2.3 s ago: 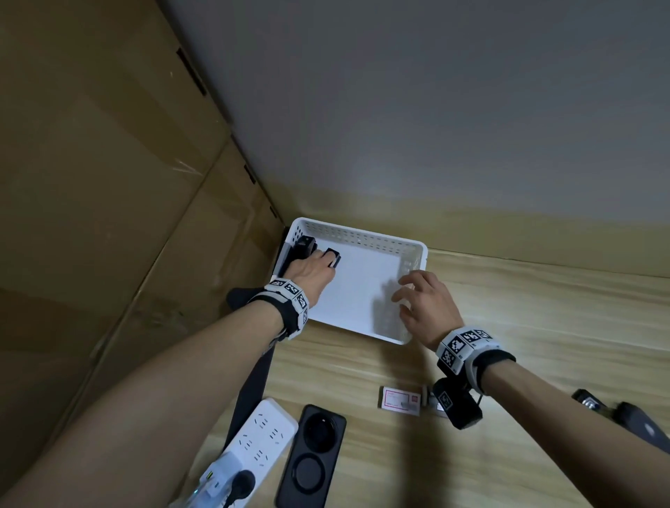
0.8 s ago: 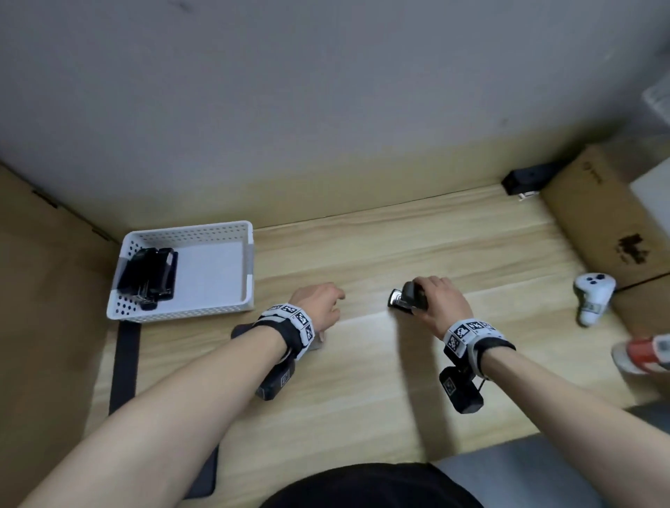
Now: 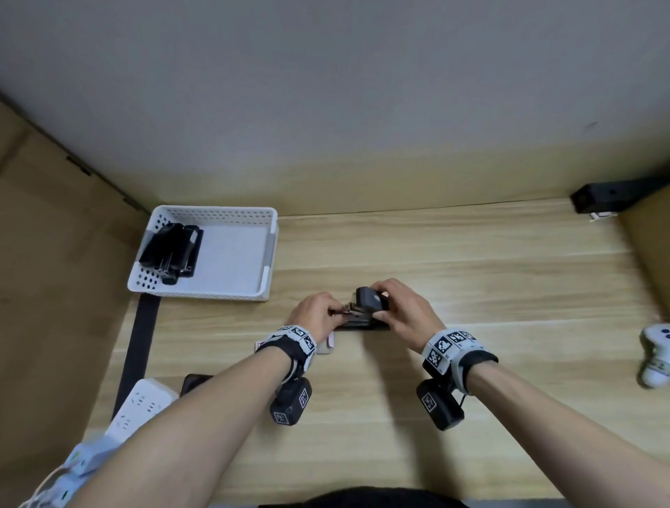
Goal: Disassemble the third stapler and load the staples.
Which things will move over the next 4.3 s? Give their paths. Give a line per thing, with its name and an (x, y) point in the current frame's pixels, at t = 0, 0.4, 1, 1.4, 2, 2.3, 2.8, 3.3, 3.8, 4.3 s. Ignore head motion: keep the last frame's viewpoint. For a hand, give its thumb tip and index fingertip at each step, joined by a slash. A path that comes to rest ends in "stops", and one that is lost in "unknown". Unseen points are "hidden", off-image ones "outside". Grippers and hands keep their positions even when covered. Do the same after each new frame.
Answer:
large black stapler: (363, 311) (371, 304) (383, 296) (379, 285) (375, 283) (369, 286) (381, 280) stops
grey cardboard staple tray: (326, 344) (326, 344) (326, 344) (326, 344) (326, 344) (326, 344) (311, 340) (296, 340) (311, 335) (311, 335)
short staple strip: hidden hidden hidden hidden hidden hidden hidden hidden (350, 322) (362, 330)
left hand: (348, 316)/(345, 315) (344, 302)/(342, 293) (340, 292)/(337, 283) (334, 286)/(329, 276) (326, 292)/(328, 285) (303, 307)/(310, 294) (275, 351)/(283, 337) (273, 345)/(280, 332) (301, 339)/(307, 332) (306, 328)/(301, 336)
right hand: (375, 316)/(373, 293) (393, 300)/(396, 278) (420, 297)/(429, 271) (423, 288)/(430, 266) (418, 283)/(421, 253) (397, 292)/(407, 259) (313, 339)/(312, 337) (296, 338)/(295, 333) (354, 334)/(349, 326) (363, 334)/(361, 328)

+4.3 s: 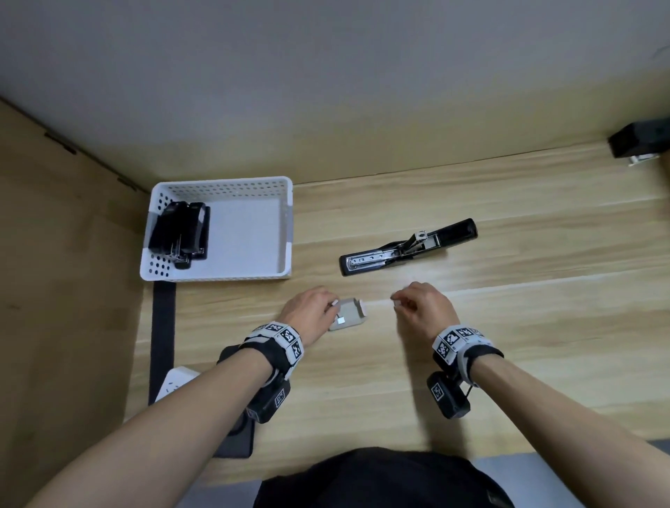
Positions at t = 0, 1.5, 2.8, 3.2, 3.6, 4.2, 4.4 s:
short staple strip: (396, 302) (432, 296) (407, 299) (407, 299) (407, 298) (398, 297) (377, 294)
short staple strip: (334, 303) hidden (370, 255) (370, 258) (370, 257) (352, 260) (357, 261)
left hand: (339, 304)/(333, 313) (416, 299)/(406, 295) (369, 259)/(370, 257) (367, 261)/(370, 260) (368, 259)/(369, 259) (352, 264)/(354, 258) (342, 281)/(345, 277)
right hand: (397, 306)/(393, 299) (430, 300)/(430, 294) (407, 304)/(405, 298) (406, 304)/(405, 297) (406, 304)/(405, 298) (397, 302)/(395, 298) (376, 298)/(374, 293)

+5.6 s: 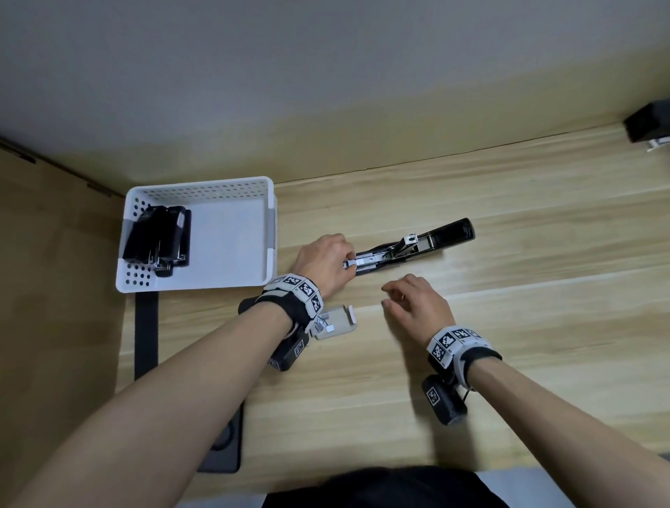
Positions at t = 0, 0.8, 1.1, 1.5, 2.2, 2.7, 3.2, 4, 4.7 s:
grey cardboard staple tray: (335, 322) (328, 323) (322, 321) (328, 320) (333, 317) (345, 308) (348, 305) (358, 305) (342, 306)
left hand: (355, 261)/(352, 260) (312, 309)/(312, 303) (299, 335)/(301, 332) (300, 335)/(307, 334) (322, 327)/(324, 325) (325, 315)/(322, 326) (348, 309)/(342, 303) (358, 307)/(363, 301) (405, 332)/(409, 330)
right hand: (386, 301)/(385, 290) (340, 324)/(342, 321) (317, 339)/(329, 326) (331, 329)/(339, 326) (338, 336)/(343, 330) (370, 300)/(369, 305) (362, 301)/(361, 300) (382, 301)/(375, 302) (436, 322)/(428, 320)

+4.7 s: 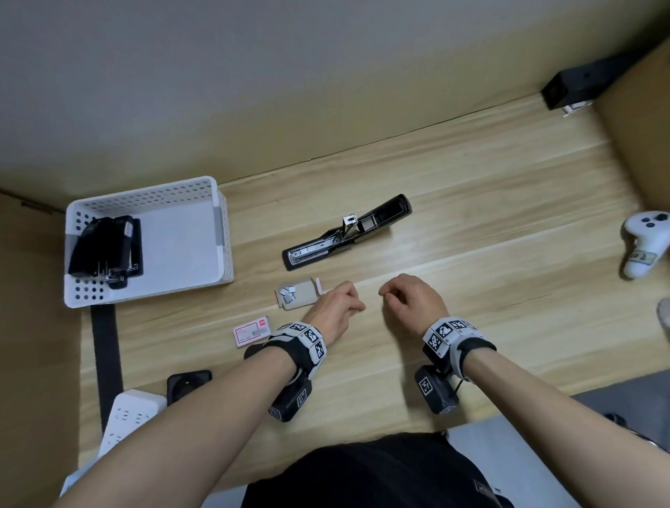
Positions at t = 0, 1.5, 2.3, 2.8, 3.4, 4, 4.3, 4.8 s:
grey cardboard staple tray: (299, 293) (299, 293) (299, 293) (299, 293) (288, 296) (285, 297) (301, 299) (301, 299)
left hand: (361, 310)/(365, 308) (292, 253)/(288, 253) (292, 262)/(299, 257) (298, 254)/(312, 249) (280, 298)/(277, 296) (271, 296)/(277, 288) (297, 287)/(294, 277) (295, 248)/(295, 252)
right hand: (389, 297)/(381, 296) (323, 281)/(318, 281) (327, 269)/(321, 269) (350, 277)/(341, 277) (293, 303)/(294, 298) (282, 293)/(286, 294) (299, 278)/(298, 278) (326, 262)/(321, 265)

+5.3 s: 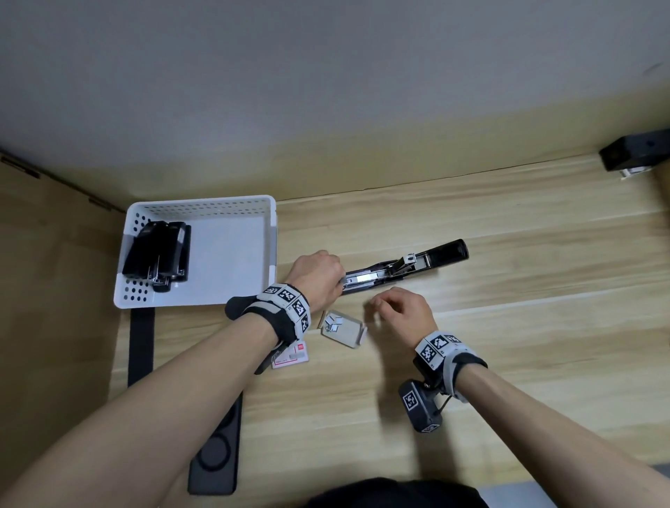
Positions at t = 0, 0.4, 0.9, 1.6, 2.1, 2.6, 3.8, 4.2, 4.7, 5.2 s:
left hand: (344, 279)/(339, 285) (342, 280)/(335, 285) (347, 280)/(343, 280) (334, 301)/(331, 307) (330, 316)/(326, 319) (287, 323)/(293, 319) (326, 315)/(328, 315) (316, 304)/(324, 287) (324, 300)/(324, 287) (329, 300)/(326, 285)
right hand: (377, 301)/(370, 306) (380, 307)/(373, 312) (381, 307)/(372, 311) (338, 302)/(338, 295) (337, 315)/(335, 316) (375, 310)/(377, 310) (358, 327)/(360, 323) (373, 310)/(370, 306) (372, 313)/(367, 303) (355, 297)/(351, 285)

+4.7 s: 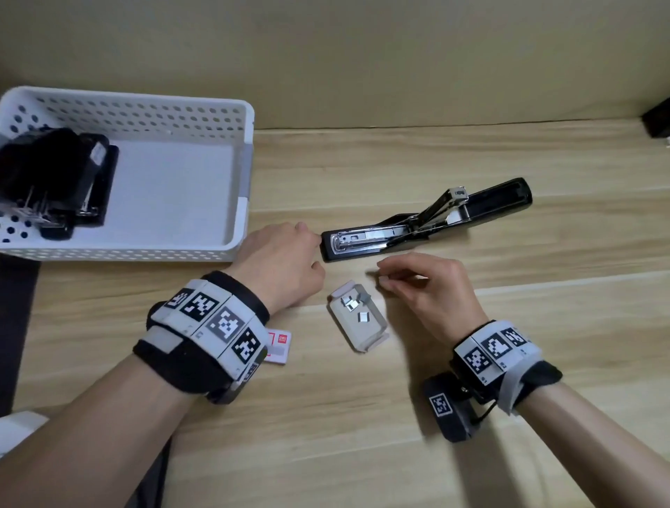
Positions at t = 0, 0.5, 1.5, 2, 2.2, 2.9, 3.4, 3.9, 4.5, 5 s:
left hand: (317, 261)/(315, 247) (326, 260)/(319, 243) (349, 238)/(341, 232) (345, 242)/(338, 234) (345, 241)/(339, 234) (348, 242)/(340, 234) (345, 245)/(340, 235) (317, 270)/(322, 254) (303, 221)/(312, 218) (265, 303)/(272, 289)
right hand: (385, 284)/(379, 268) (367, 253)/(362, 235) (351, 238)/(348, 215) (340, 230)/(358, 236) (341, 235)/(360, 240) (346, 242)/(358, 238) (360, 253)/(367, 254) (354, 233)/(367, 234) (347, 224)/(355, 235) (292, 285)/(302, 298)

